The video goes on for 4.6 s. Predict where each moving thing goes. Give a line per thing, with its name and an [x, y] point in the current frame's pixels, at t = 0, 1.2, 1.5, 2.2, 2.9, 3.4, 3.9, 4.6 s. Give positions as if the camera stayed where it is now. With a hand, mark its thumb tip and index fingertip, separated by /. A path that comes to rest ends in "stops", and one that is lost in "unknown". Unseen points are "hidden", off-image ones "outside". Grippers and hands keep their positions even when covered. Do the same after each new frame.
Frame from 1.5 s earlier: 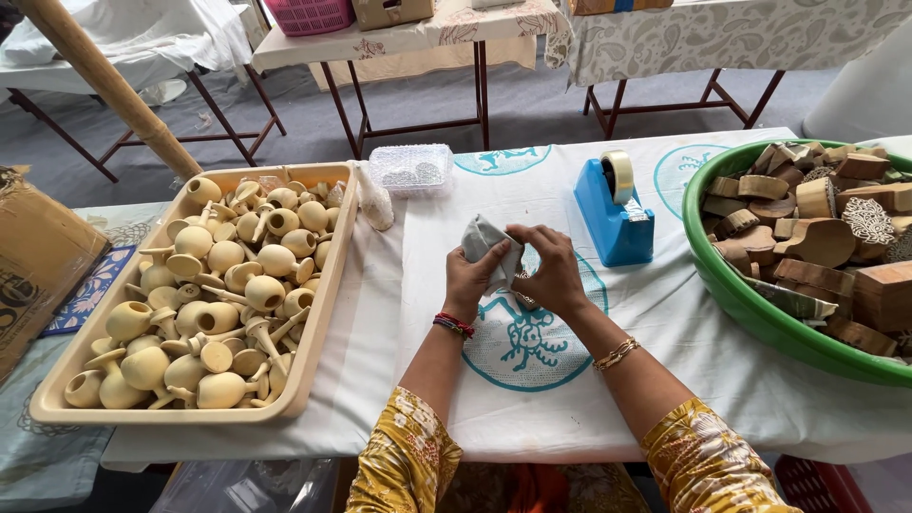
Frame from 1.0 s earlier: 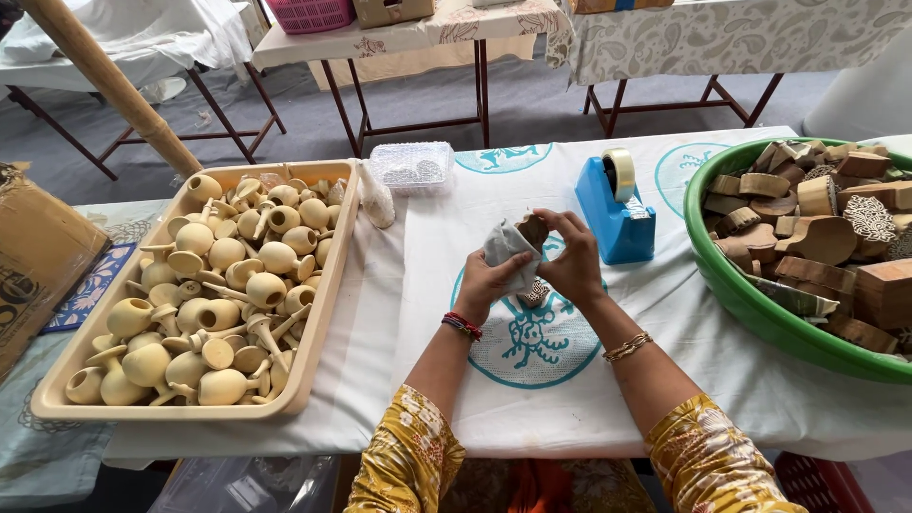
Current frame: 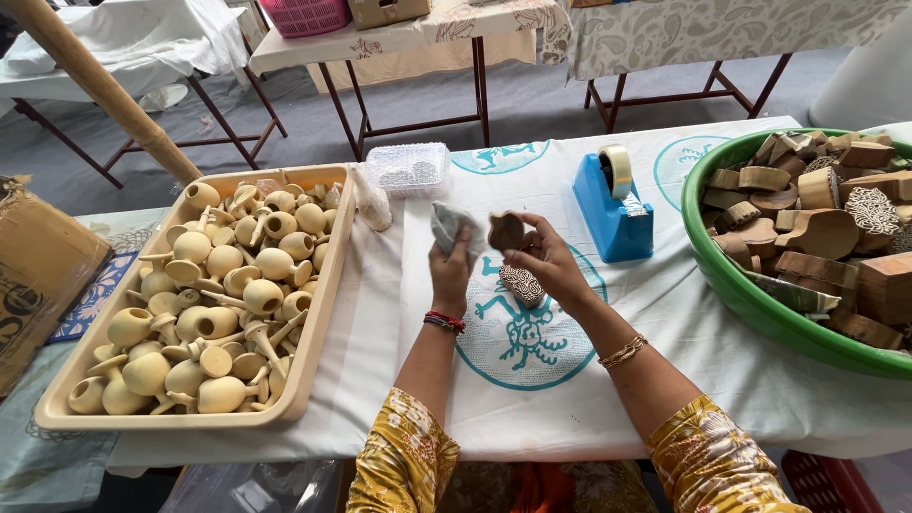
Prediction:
grey wiping cloth: [455, 229] [500, 234] [510, 244] [484, 239] [510, 255] [505, 265] [505, 261] [477, 247]
round carved wooden printing block: [506, 231] [524, 235] [538, 234] [532, 228] hidden hidden hidden [546, 244]
left hand: [462, 227]/[475, 226] [506, 236]/[515, 230] [525, 252]/[521, 241] [495, 238]/[498, 240] [498, 239]/[516, 244] [491, 235]/[511, 252] [493, 233]/[510, 257] [468, 236]/[475, 232]
right hand: [507, 250]/[511, 220] [531, 242]/[521, 213] [554, 224]/[527, 220] [533, 236]/[548, 208] [518, 243]/[519, 219] [506, 256]/[507, 231] [515, 250]/[515, 217] [549, 266]/[542, 258]

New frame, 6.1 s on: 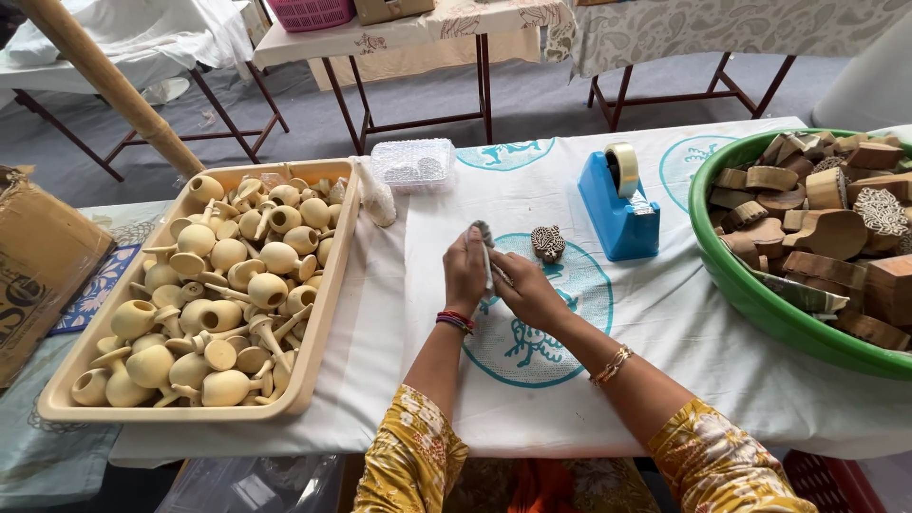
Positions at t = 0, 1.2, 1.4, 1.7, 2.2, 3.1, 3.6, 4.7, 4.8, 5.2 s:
grey wiping cloth: [484, 254] [534, 277] [537, 274] [510, 245] [491, 250] [479, 247] [452, 235] [483, 227] [493, 241] [486, 231]
oblong carved wooden printing block: [499, 271] [544, 258] [545, 262] [529, 259] [499, 253] [495, 256] [479, 266] [505, 244] [516, 234] [502, 243]
left hand: [474, 228]/[491, 242] [522, 249]/[543, 240] [529, 252]/[541, 243] [494, 238]/[505, 216] [477, 233]/[493, 215] [474, 234]/[490, 228] [461, 225]/[470, 230] [479, 233]/[487, 217] [499, 241]/[514, 231] [481, 235]/[497, 222]
right hand: [492, 270]/[484, 248] [552, 229]/[556, 201] [557, 224]/[554, 205] [514, 257]/[517, 222] [509, 256]/[503, 232] [496, 265]/[488, 239] [486, 271]/[475, 251] [496, 260]/[505, 225] [511, 248]/[520, 213] [505, 255]/[514, 218]

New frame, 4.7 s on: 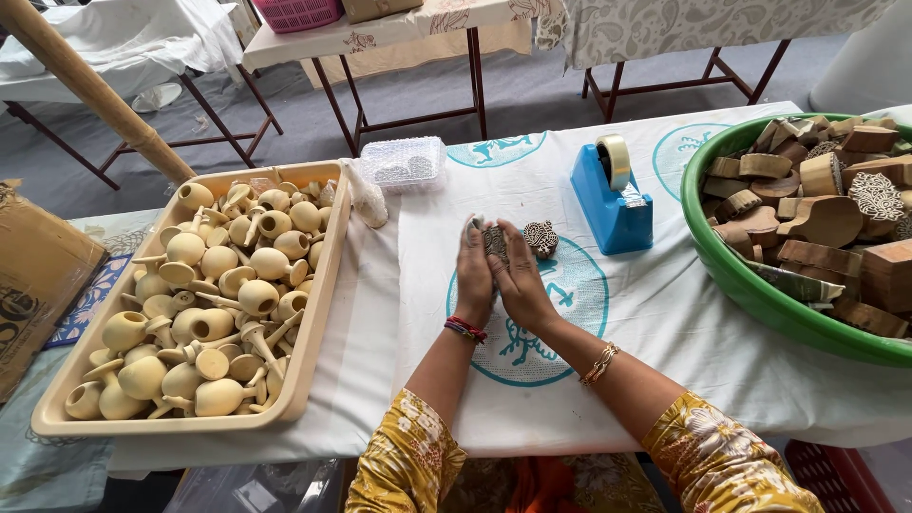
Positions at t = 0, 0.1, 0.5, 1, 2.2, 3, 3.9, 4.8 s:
grey wiping cloth: [476, 225] [487, 238] [479, 229] [510, 257] [554, 264] [494, 239] [456, 234] [450, 238]
oblong carved wooden printing block: [494, 242] [505, 232] [493, 241] [521, 227] [568, 213] [509, 236] [477, 272] [518, 257]
left hand: [471, 231]/[480, 215] [492, 238]/[508, 228] [474, 233]/[490, 219] [508, 244]/[527, 241] [548, 259]/[548, 226] [481, 234]/[498, 223] [430, 222]/[455, 244] [461, 219]/[465, 246]
right hand: [490, 258]/[497, 223] [504, 245]/[512, 209] [498, 252]/[506, 215] [520, 238]/[533, 202] [566, 218]/[570, 196] [508, 249]/[507, 222] [478, 282]/[474, 254] [508, 247]/[516, 227]

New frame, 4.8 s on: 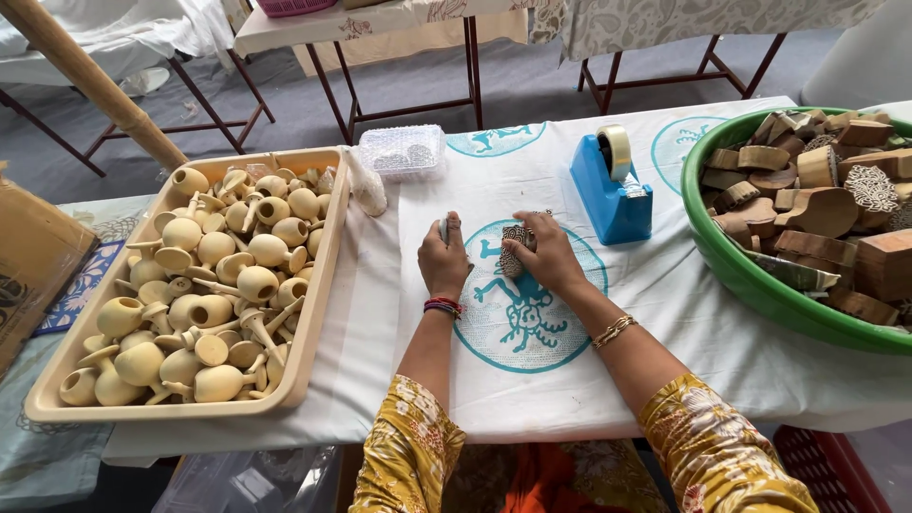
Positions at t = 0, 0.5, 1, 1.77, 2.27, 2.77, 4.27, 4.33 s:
grey wiping cloth: [445, 231] [465, 234] [470, 233] [479, 233] [485, 235] [510, 245] [489, 222] [491, 223]
left hand: [457, 212]/[461, 239] [478, 223]/[469, 247] [481, 222]/[473, 246] [489, 224]/[483, 244] [509, 234]/[491, 244] [524, 259]/[506, 228] [504, 240]/[493, 200] [514, 248]/[509, 212]
right hand: [503, 241]/[512, 220] [730, 275]/[736, 258] [873, 474]/outside outside unknown

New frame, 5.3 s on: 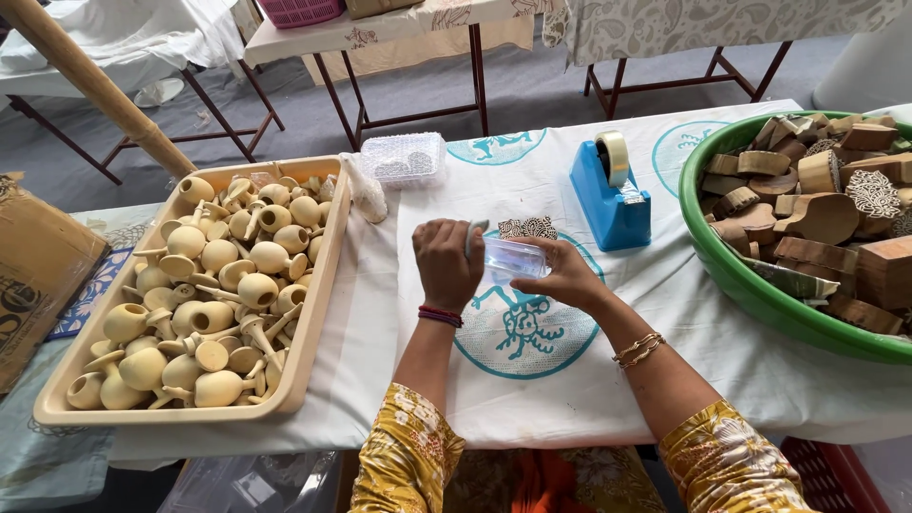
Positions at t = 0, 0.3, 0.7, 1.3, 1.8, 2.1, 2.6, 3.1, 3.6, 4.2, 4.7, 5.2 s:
grey wiping cloth: [475, 235] [504, 239] [482, 242] [448, 229] [505, 244] [485, 241] [426, 235] [446, 214] [535, 231] [538, 231] [545, 238] [480, 216]
clear plastic box: [499, 258] [492, 256] [499, 263] [488, 262] [488, 259] [501, 264] [484, 233] [493, 237] [541, 204] [537, 208] [545, 205] [510, 235]
left hand: [481, 230]/[476, 232] [506, 239]/[498, 237] [488, 234]/[484, 237] [446, 222]/[450, 231] [505, 239]/[497, 243] [486, 232]/[484, 239] [409, 219]/[436, 218] [460, 218]/[466, 210] [558, 258]/[543, 212] [563, 260]/[559, 215] [574, 269]/[571, 224] [502, 229]/[475, 192]
right hand: [510, 288]/[504, 246] [512, 289]/[505, 257] [512, 292]/[504, 251] [507, 294]/[499, 250] [510, 292]/[503, 252] [504, 296]/[498, 251] [503, 283]/[495, 240] [517, 250]/[548, 196] [578, 210]/[583, 182] [570, 219]/[571, 188] [580, 210]/[587, 180] [520, 248]/[529, 204]

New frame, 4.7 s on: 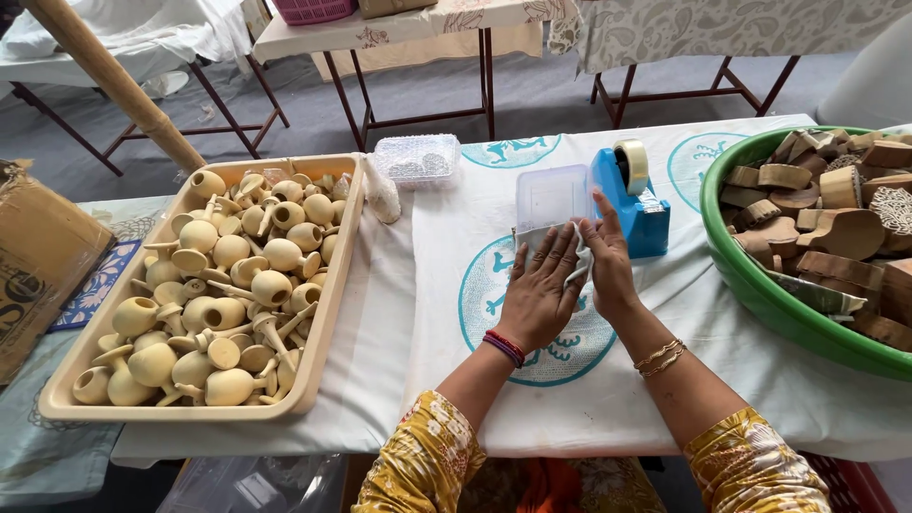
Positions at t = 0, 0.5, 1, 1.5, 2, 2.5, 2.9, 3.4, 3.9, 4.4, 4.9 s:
grey wiping cloth: [553, 247] [487, 222] [559, 247] [489, 226] [529, 239] [502, 239] [469, 234] [523, 244] [481, 241] [507, 240] [490, 232]
clear plastic box: [553, 212] [517, 242] [559, 206] [524, 247] [562, 217] [533, 230] [518, 246] [556, 220] [521, 240] [544, 225] [551, 220]
left hand: [581, 279]/[579, 234] [509, 236]/[483, 198] [575, 275]/[577, 229] [517, 240]/[496, 200] [539, 248]/[507, 213] [505, 234]/[498, 215] [467, 224]/[474, 209] [526, 242]/[535, 229] [487, 224]/[482, 213] [509, 233]/[509, 221] [496, 226]/[492, 210]
right hand: [589, 219]/[596, 189] [527, 256]/[537, 211] [590, 215]/[596, 184] [533, 254]/[537, 215] [589, 222]/[601, 187] [567, 235]/[574, 195] [539, 255]/[538, 214] [587, 222]/[596, 187] [552, 244]/[554, 209] [571, 231]/[587, 189] [565, 239]/[614, 186]

